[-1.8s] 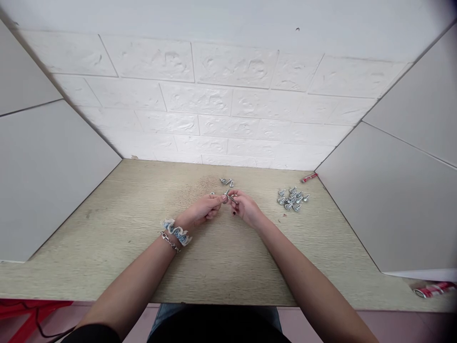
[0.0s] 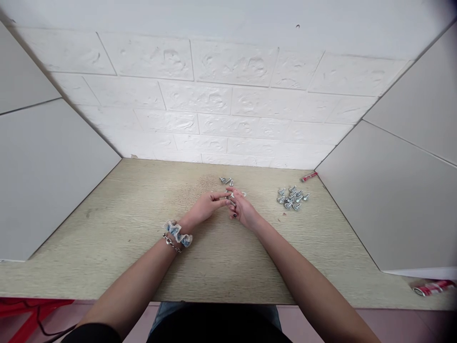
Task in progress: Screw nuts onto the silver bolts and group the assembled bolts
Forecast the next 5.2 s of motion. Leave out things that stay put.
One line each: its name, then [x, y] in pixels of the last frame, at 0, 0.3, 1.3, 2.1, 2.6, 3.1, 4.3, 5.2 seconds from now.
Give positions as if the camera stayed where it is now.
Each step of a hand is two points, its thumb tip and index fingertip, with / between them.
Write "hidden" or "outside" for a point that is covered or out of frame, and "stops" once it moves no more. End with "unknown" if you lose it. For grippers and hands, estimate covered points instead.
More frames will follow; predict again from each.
silver bolt with washer: [231, 196] [231, 197] [230, 200] [231, 195] [229, 196] [227, 196] [222, 201] [225, 196]
left hand: [231, 201]/[235, 197] [231, 203]/[235, 196] [232, 209]/[235, 210] [230, 199]/[233, 201] [228, 197]/[229, 197] [228, 194]/[226, 195] [225, 196]/[230, 199] [226, 192]/[230, 197]
right hand: [233, 190]/[227, 190] [232, 191]/[226, 190] [230, 193]/[225, 192] [230, 200]/[229, 190] [228, 198]/[225, 196] [228, 198]/[224, 194] [220, 210]/[221, 208] [228, 199]/[226, 195]

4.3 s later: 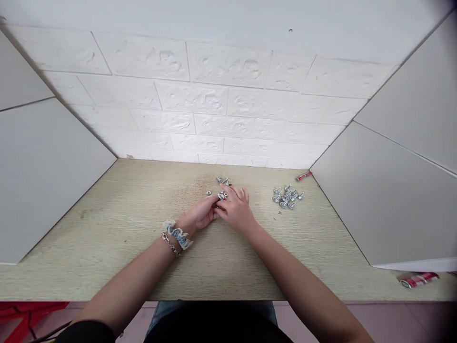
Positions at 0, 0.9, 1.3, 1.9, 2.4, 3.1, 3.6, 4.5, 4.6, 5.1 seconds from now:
silver bolt with washer: [218, 200] [222, 195] [222, 195] [222, 192] [223, 192] [224, 193] [226, 193] [223, 196] [221, 196] [224, 198]
left hand: [222, 196]/[226, 199] [222, 192]/[226, 196] [222, 192]/[222, 202] [218, 188]/[225, 195] [218, 190]/[222, 192] [218, 193]/[223, 194] [221, 192]/[224, 194] [221, 191]/[219, 200] [221, 192]/[218, 202] [224, 194]/[217, 208]
right hand: [216, 209]/[217, 208] [224, 198]/[223, 194] [226, 198]/[221, 194] [229, 196]/[223, 193] [230, 196]/[224, 192] [229, 196]/[225, 191] [229, 196]/[227, 191] [224, 199]/[226, 195] [224, 197]/[225, 195] [227, 191]/[230, 209]

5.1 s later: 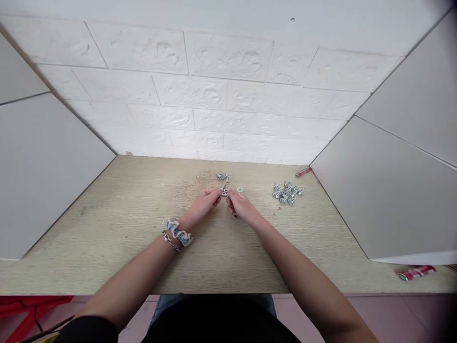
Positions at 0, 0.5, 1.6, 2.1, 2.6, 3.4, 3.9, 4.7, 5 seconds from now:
right hand: [227, 187]/[230, 205] [223, 194]/[224, 193] [227, 192]/[228, 192] [231, 188]/[234, 201] [235, 185]/[237, 204] [224, 197]/[224, 192] [226, 194]/[226, 193] [229, 189]/[233, 206] [223, 196]/[223, 193]

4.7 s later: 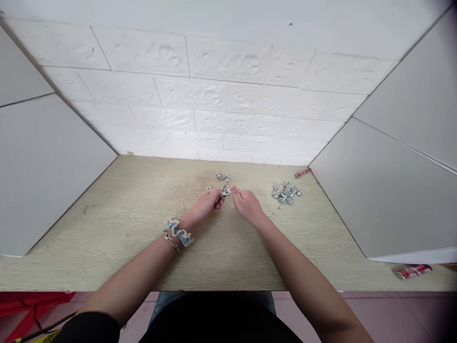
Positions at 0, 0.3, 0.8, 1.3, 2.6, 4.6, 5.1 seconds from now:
silver bolt with washer: [224, 193] [222, 193] [223, 193] [222, 193] [223, 195] [266, 190] [266, 190]
left hand: [223, 191]/[222, 201] [222, 190]/[221, 199] [223, 191]/[222, 200] [223, 191]/[221, 201] [225, 193]/[223, 203] [202, 180]/[202, 191] [203, 177]/[207, 187]
right hand: [229, 189]/[232, 205] [223, 195]/[223, 192] [224, 196]/[222, 194] [224, 196]/[221, 197] [223, 199]/[220, 203] unknown

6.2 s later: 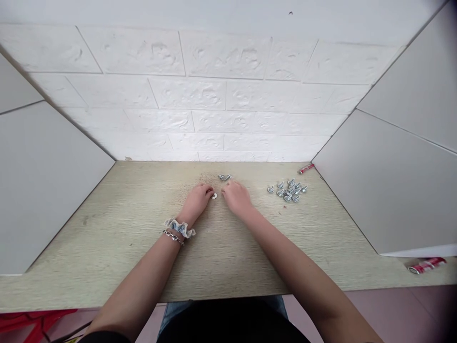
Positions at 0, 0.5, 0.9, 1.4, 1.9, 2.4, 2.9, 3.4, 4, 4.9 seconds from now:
silver bolt: [229, 187] [231, 186] [232, 188] [233, 186] [224, 192] [223, 190] [223, 191] [226, 191] [223, 194] [220, 199]
flat silver washer: [214, 195] [214, 195] [217, 197] [218, 198] [221, 191] [219, 188] [222, 191] [226, 191] hidden hidden
left hand: [213, 192]/[214, 193] [204, 186]/[209, 186] [219, 198]/[215, 196] [220, 197]/[213, 199] [224, 187]/[217, 196] [220, 184]/[218, 193] [223, 186]/[226, 187] [229, 193]/[231, 189] [224, 190]/[222, 192] [224, 191]/[225, 196]
right hand: [224, 191]/[225, 196] [234, 184]/[232, 183] [234, 185]/[235, 186] [235, 186]/[235, 185] [226, 194]/[225, 192] [224, 194]/[227, 190] [225, 193]/[225, 191] [226, 194]/[226, 187] [226, 196]/[226, 194] [221, 201]/[219, 201]

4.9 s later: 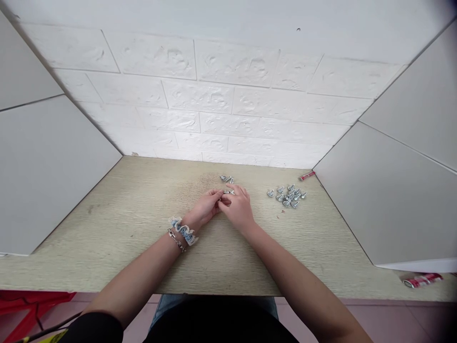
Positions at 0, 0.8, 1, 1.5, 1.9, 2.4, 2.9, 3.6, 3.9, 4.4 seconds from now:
left hand: [225, 191]/[226, 196] [224, 189]/[222, 192] [227, 192]/[226, 192] [227, 198]/[231, 201] [226, 198]/[230, 196] [225, 198]/[230, 194] [224, 198]/[229, 197] [227, 199]/[230, 201] stops
right hand: [221, 201]/[219, 200] [223, 201]/[225, 202] [229, 194]/[231, 194] [228, 197]/[229, 196] [227, 199]/[223, 193] [226, 199]/[224, 193] [226, 198]/[220, 195] [226, 200]/[221, 198] [226, 203]/[222, 200] [226, 199]/[225, 198]

